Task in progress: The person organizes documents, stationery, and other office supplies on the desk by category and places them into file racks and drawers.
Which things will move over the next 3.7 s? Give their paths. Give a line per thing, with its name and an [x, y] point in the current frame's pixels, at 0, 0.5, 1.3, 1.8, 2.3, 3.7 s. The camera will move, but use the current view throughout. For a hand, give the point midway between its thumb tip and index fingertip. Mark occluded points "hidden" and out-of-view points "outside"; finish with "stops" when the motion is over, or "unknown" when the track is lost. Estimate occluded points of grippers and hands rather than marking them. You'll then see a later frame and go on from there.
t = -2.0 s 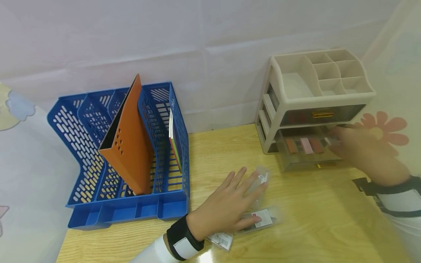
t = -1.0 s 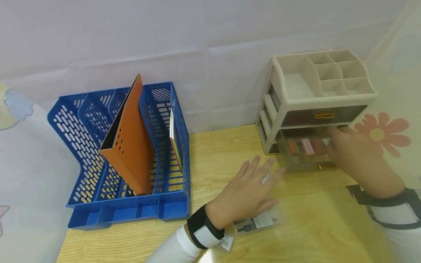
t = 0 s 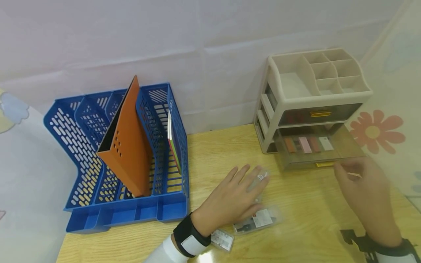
translucent drawer with gold handle (erasers): [314, 149] [315, 149] [312, 138] [307, 134] stops
left hand: [272, 192] [273, 190] [278, 187] [275, 181] [265, 185] [256, 194]
right hand: [343, 166] [339, 164] [332, 148] [324, 135] [321, 131] [300, 151]

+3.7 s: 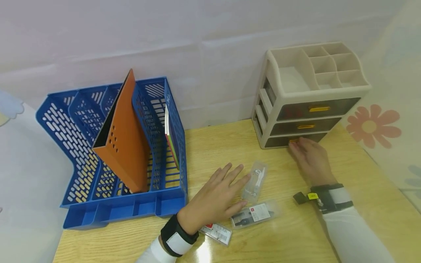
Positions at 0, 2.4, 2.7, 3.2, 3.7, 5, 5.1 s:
translucent drawer with gold handle: [294, 141] [305, 154] stops
clear case with blue compass: [214, 232] [220, 234] [219, 235] [226, 215] [237, 182] [239, 166] [239, 167]
left hand: [254, 189] [227, 231] [219, 231] [226, 216] [240, 184] [232, 167] [232, 167]
right hand: [298, 146] [325, 179] [328, 174] [326, 171] [272, 166] [252, 169] [251, 170]

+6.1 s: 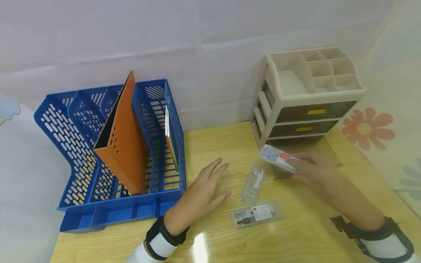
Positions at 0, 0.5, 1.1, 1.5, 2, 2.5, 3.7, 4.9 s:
clear case with blue compass: [282, 159] [297, 154] [285, 151] [281, 154] stops
clear case with black compass: [257, 214] [257, 214] [257, 214] [257, 214] [257, 214] [257, 214] [253, 216] [303, 156]
left hand: [234, 179] [232, 191] [229, 192] [228, 194] [229, 196] [235, 200] [244, 192] [274, 181]
right hand: [295, 170] [304, 160] [293, 155] [286, 155] [284, 153] [277, 167] [263, 217] [311, 164]

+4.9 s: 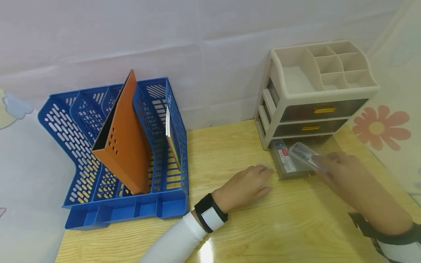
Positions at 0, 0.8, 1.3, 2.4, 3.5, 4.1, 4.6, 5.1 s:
clear case with black compass: [309, 157] [299, 150] [296, 151] [297, 154] stops
clear case with white compass: [264, 168] [264, 168] [264, 168] [264, 168] [264, 168] [254, 190] [248, 188] [259, 169]
left hand: [278, 182] [296, 177] [295, 176] [278, 170] [242, 189] [236, 193] [231, 189] [235, 188]
right hand: [317, 165] [307, 149] [301, 150] [307, 153] [264, 179] [261, 179] [258, 183] [272, 176]

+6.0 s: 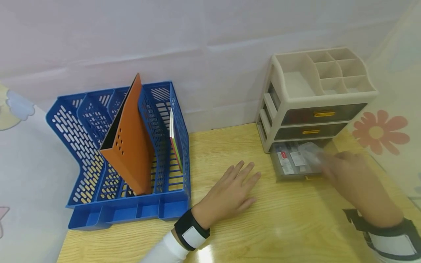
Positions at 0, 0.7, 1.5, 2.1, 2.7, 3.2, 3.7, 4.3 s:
translucent drawer with gold handle: [307, 161] [307, 161] [307, 161] [307, 161] [307, 161] [309, 158] [307, 153] [302, 148]
left hand: [263, 188] [270, 190] [262, 188] [247, 185] [244, 187] [240, 193] [237, 193] unknown
right hand: [322, 160] [316, 151] unknown

